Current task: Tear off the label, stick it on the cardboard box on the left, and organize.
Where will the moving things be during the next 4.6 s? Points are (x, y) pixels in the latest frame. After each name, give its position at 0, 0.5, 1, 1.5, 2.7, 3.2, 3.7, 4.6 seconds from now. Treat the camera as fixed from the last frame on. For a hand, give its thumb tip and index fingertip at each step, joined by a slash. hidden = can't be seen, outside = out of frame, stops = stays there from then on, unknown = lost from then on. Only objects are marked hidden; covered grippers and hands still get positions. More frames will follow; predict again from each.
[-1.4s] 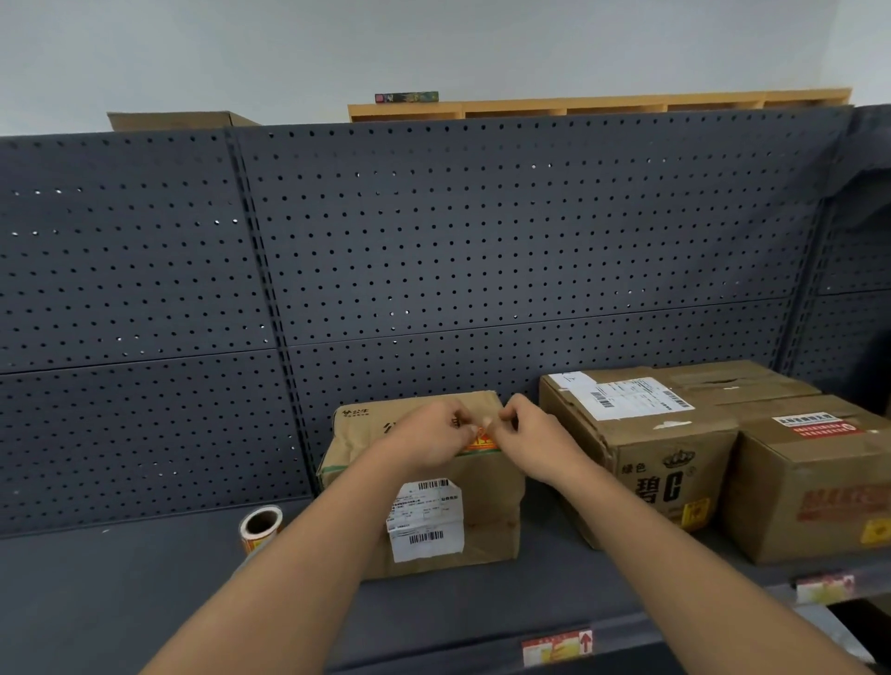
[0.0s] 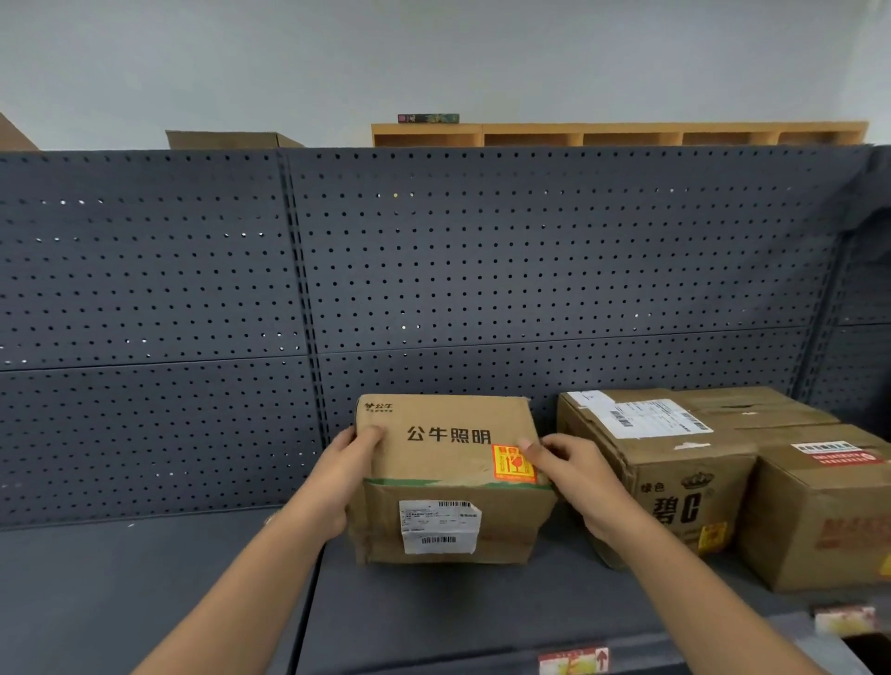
cardboard box with black Chinese lettering and red tape: (445, 477) (450, 515) (444, 532) (449, 532) (443, 517) (469, 434) (620, 392) (681, 384)
left hand: (380, 424)/(378, 428) (378, 514)/(355, 480) (379, 588)/(351, 519) (352, 496)/(345, 460) (360, 477)/(368, 471) (378, 381)/(386, 389) (525, 334)/(527, 344) (613, 340)/(591, 346)
right hand: (520, 439)/(517, 451) (521, 527)/(536, 467) (529, 593)/(531, 534) (532, 471)/(527, 454) (514, 465)/(504, 463) (557, 375)/(551, 381) (718, 328)/(705, 345) (758, 325)/(740, 344)

